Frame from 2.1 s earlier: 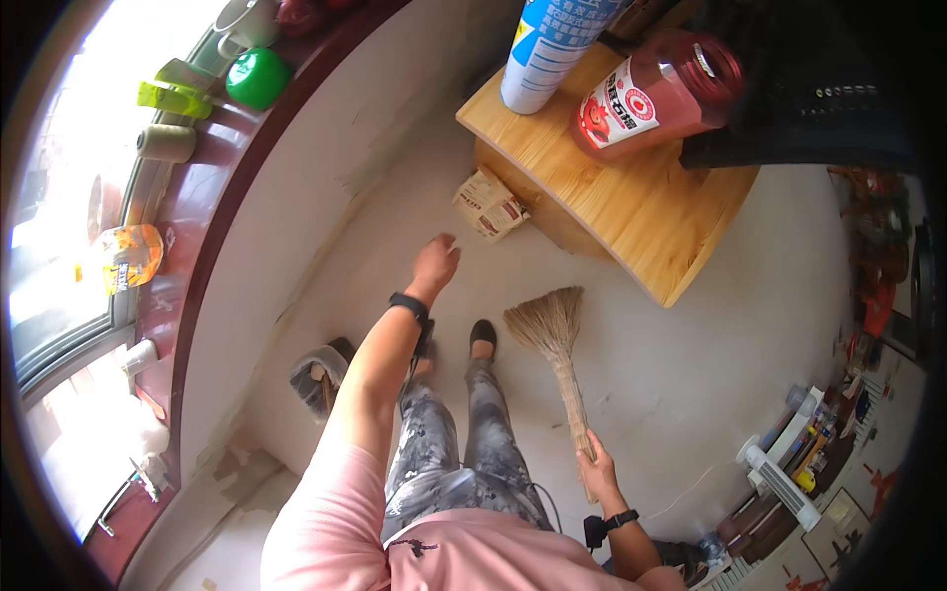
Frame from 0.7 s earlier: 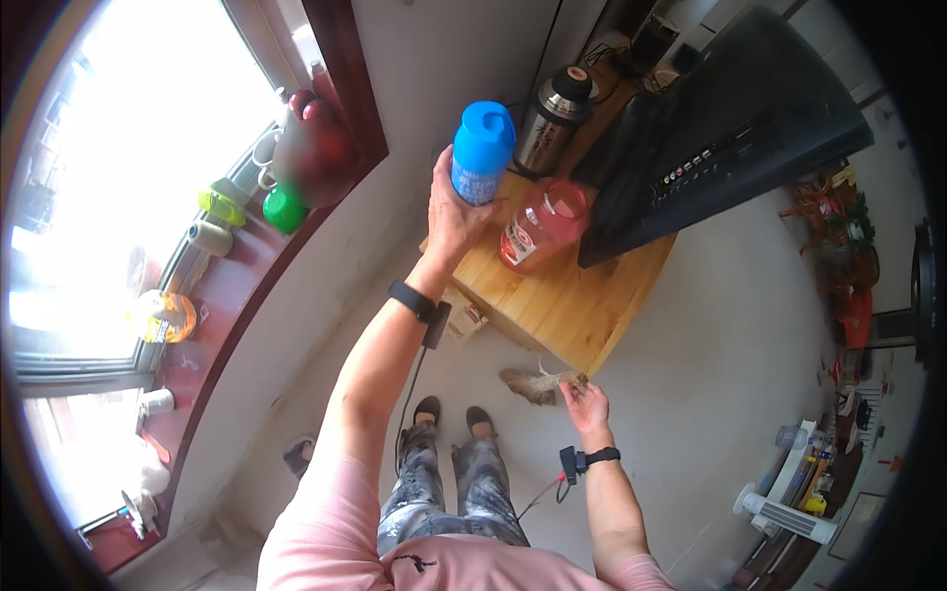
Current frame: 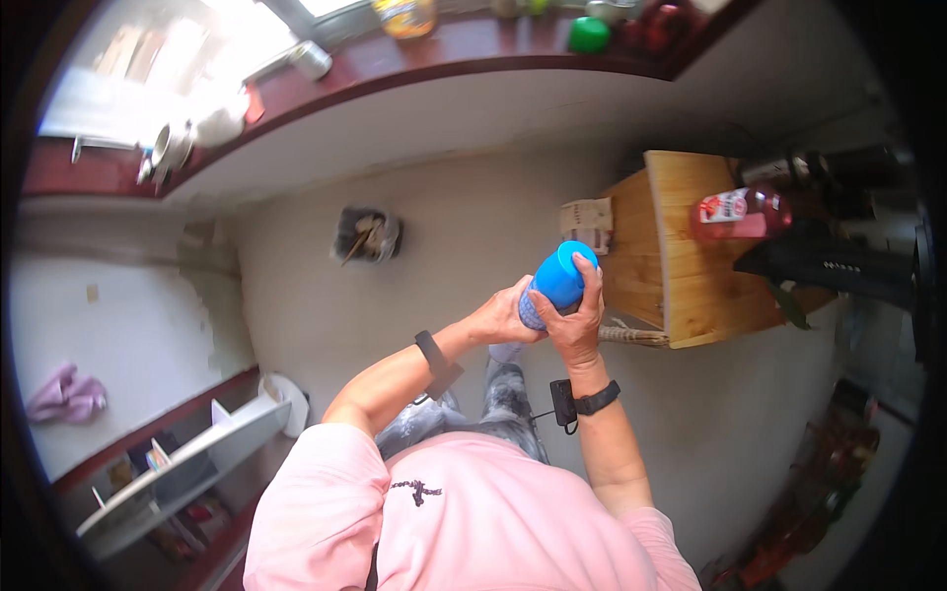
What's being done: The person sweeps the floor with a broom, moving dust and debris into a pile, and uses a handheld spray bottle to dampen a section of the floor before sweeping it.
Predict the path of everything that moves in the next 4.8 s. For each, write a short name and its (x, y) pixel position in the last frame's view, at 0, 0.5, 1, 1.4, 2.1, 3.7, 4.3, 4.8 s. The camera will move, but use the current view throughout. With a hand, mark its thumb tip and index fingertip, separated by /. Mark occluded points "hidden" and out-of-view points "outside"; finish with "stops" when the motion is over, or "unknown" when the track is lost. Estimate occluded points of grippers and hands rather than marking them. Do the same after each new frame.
blue aerosol spray can: (550, 293) (424, 325) (395, 334) (417, 368) (307, 461) (622, 474) (551, 435) (587, 403)
left hand: (545, 335)/(546, 287) (422, 353)/(399, 318) (385, 360)/(363, 330) (405, 394)/(381, 362) (329, 462)/(300, 435) (615, 519)/(630, 475) (551, 467)/(558, 437) (575, 467)/(562, 423)
right hand: (535, 294)/(579, 256) (361, 308)/(362, 279) (323, 326)/(319, 303) (342, 361)/(337, 340) (266, 505)/(240, 507) (622, 482)/(655, 476) (514, 461)/(527, 449) (550, 445)/(582, 445)

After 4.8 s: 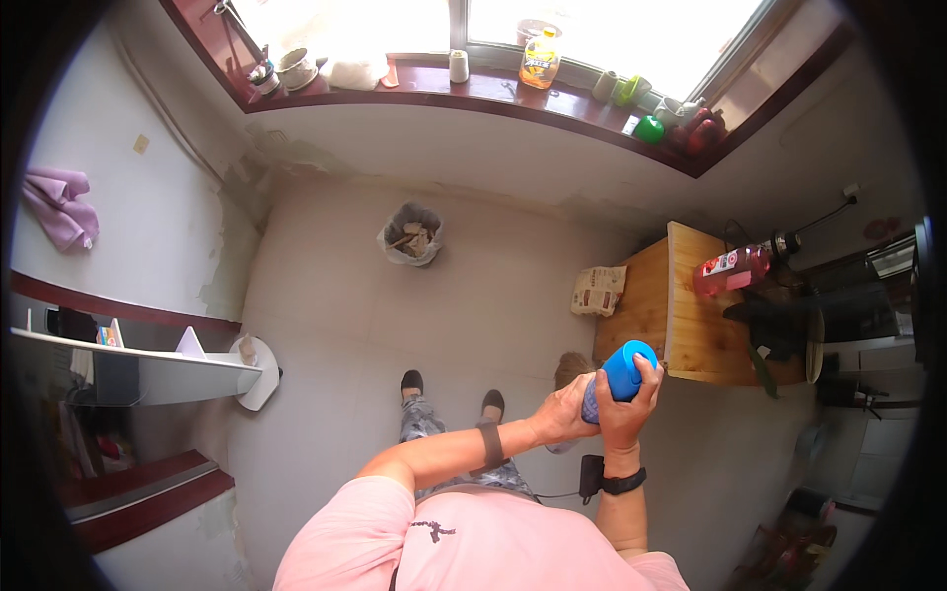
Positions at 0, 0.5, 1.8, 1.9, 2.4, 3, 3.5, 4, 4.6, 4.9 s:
blue aerosol spray can: (604, 392) (606, 417) (289, 433) (306, 425) (569, 381) (731, 231) stops
left hand: (603, 425)/(601, 375) (603, 451)/(610, 412) (321, 451)/(302, 437) (330, 446)/(311, 434) (411, 432)/(409, 415) (502, 375)/(504, 362) (517, 355)/(519, 344) (534, 346)/(536, 334) (530, 316)/(533, 308) (506, 286)/(507, 281)
right hand: (601, 375)/(638, 358) (609, 398)/(640, 380) (262, 476)/(228, 454) (282, 467)/(251, 440) (566, 382)/(630, 356) (738, 216)/(774, 205) (740, 219)/(773, 207) (746, 220)/(772, 206) (712, 257)/(714, 245) (601, 336)/(602, 332)

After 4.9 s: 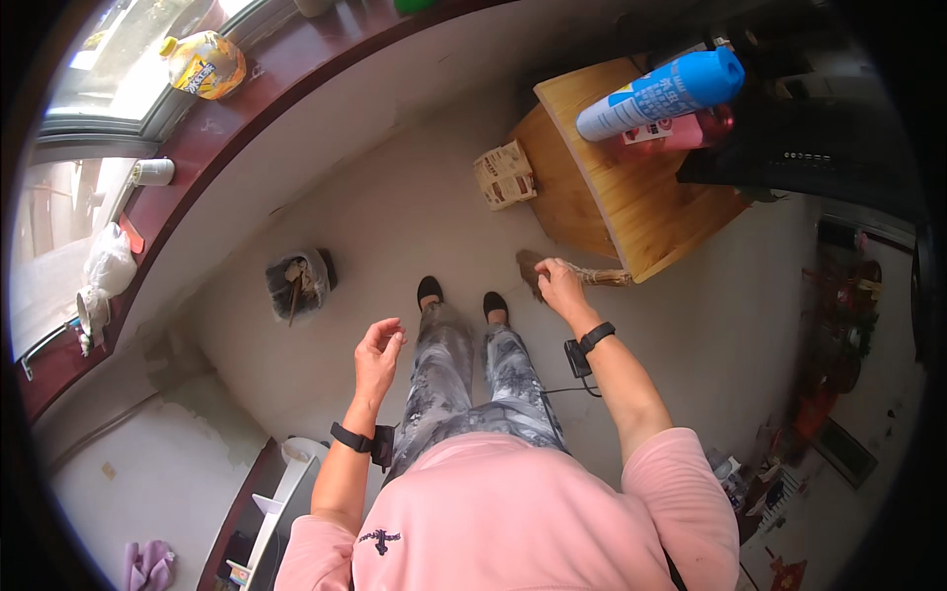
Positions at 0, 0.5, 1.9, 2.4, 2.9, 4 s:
straw hand broom: (574, 275) (574, 275) (574, 275) (574, 275) (574, 275) (459, 238)
printed beige paper bag: (505, 174) (505, 174) (544, 311) (610, 317) hidden (601, 260)
left hand: (399, 333)/(398, 321) (403, 321)/(402, 313) (404, 316)/(404, 308) (439, 316)/(438, 308) (437, 316)/(435, 309) (459, 191)/(452, 191)
right hand: (541, 277)/(540, 269) (552, 251)/(550, 245) (570, 340)/(567, 342) (613, 335)/(610, 339) (614, 273)/(605, 278) (457, 235)/(448, 239)

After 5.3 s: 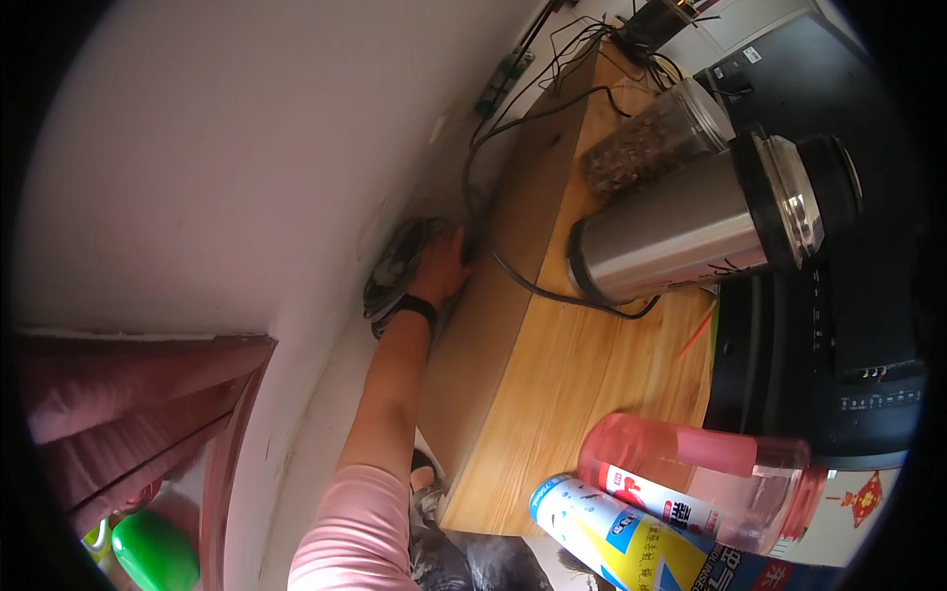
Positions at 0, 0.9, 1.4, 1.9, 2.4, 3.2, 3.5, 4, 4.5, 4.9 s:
straw hand broom: hidden (574, 578) outside (409, 570) (382, 440) hidden hidden (355, 494) (362, 500) (374, 477)
coil of gray cable: (405, 272) (384, 331) (313, 565) (290, 578) (285, 575) outside (302, 570) (292, 559) stops
left hand: (466, 268)/(458, 226) (393, 355)/(395, 381) (310, 571)/(319, 583) outside outside outside outside outside stops
right hand: outside/(603, 582) outside outside outside/(442, 571) (392, 511)/(408, 475) (394, 271)/(405, 262) (372, 347)/(383, 339) (367, 541)/(372, 534) (391, 556)/(403, 523) (399, 511)/(395, 511)

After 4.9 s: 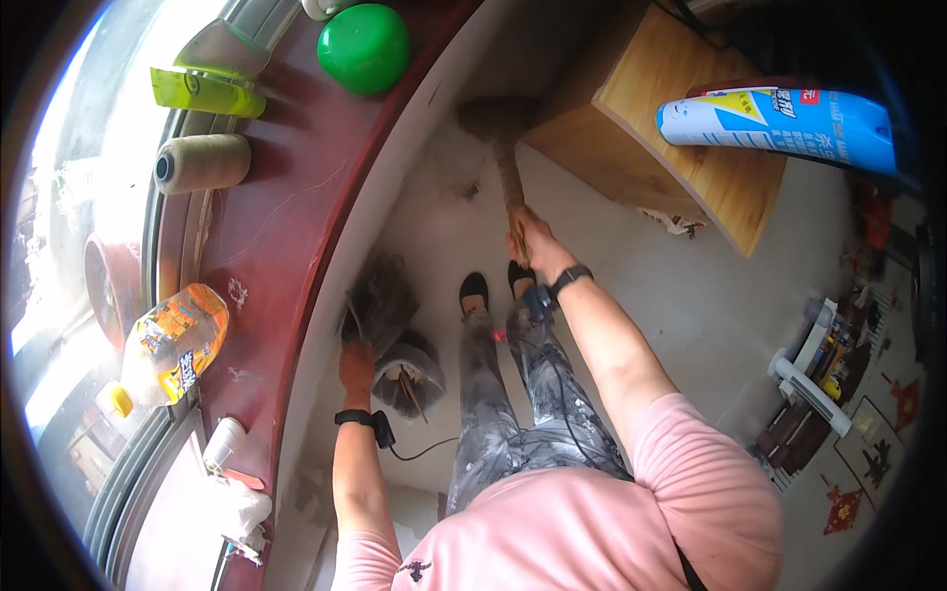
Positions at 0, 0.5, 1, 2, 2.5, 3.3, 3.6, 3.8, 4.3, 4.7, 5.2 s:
straw hand broom: (506, 163) (556, 237) (594, 303) (602, 303) (612, 299) (586, 322) (585, 326) (589, 323) (588, 322) (582, 314) (575, 296)
small silver sachet: (468, 191) (468, 191) (468, 191) (516, 218) (489, 256) (462, 301) (456, 297) (452, 296) (452, 295) (365, 259) (263, 258)
left hand: (369, 342)/(363, 346) (380, 336)/(361, 340) (463, 236)/(455, 236) (503, 225)/(495, 219) (473, 281)/(459, 257) (432, 326)/(435, 308) (430, 314)/(437, 301) (427, 315)/(436, 301) (423, 313)/(433, 301) (351, 288)/(363, 274) (386, 342)/(382, 311)
right hand: (520, 203)/(513, 209) (600, 348)/(607, 317) (638, 401)/(647, 375) (642, 391)/(647, 370) (658, 387)/(664, 362) (652, 398)/(657, 366) (651, 402)/(658, 369) (651, 399)/(660, 366) (648, 399)/(656, 366) (651, 393)/(655, 361) (638, 381)/(644, 346)

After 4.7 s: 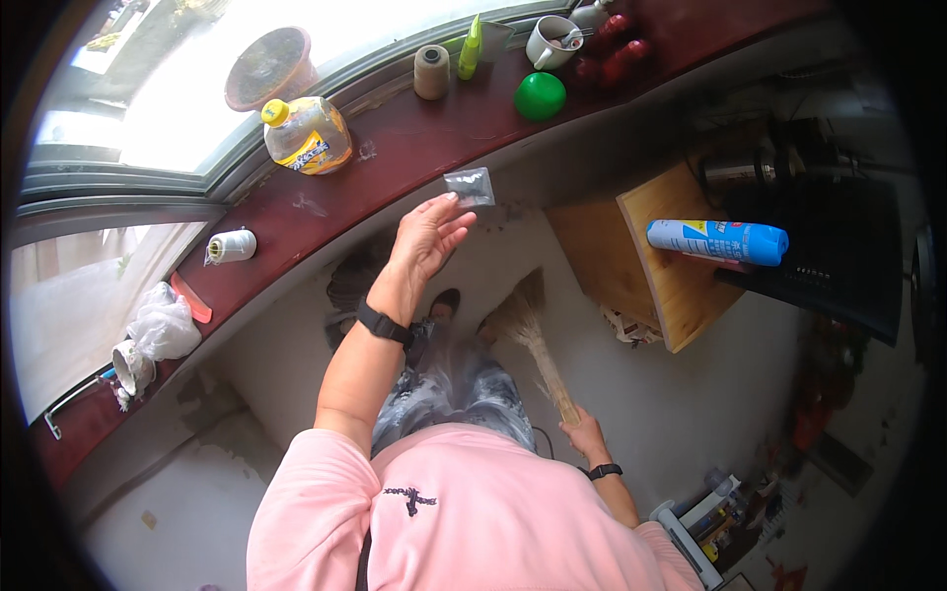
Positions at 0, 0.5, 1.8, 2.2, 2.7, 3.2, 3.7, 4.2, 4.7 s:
straw hand broom: (534, 341) (536, 324) (584, 179) (563, 195) (505, 259) (544, 345) (533, 372) (541, 363) (569, 367)
small silver sachet: (469, 188) (406, 146) stops
flat white plastic packet: hidden hidden hidden hidden hidden (483, 233) (459, 250) (495, 245) (483, 243)
left hand: (449, 197)/(453, 198) (438, 244)/(436, 233) (384, 324)/(387, 321) (393, 338)/(395, 336) (394, 302)/(397, 300) (464, 273)/(460, 277) (457, 247)/(449, 256) (490, 254)/(484, 246) (487, 253)/(484, 247)
right hand: (562, 424)/(573, 403) (557, 407)/(570, 386) (562, 174)/(577, 176) (563, 185)/(563, 188) (506, 321)/(514, 313) (529, 421)/(544, 410) (528, 452)/(541, 438) (536, 444)/(547, 431) (585, 450)/(587, 433)

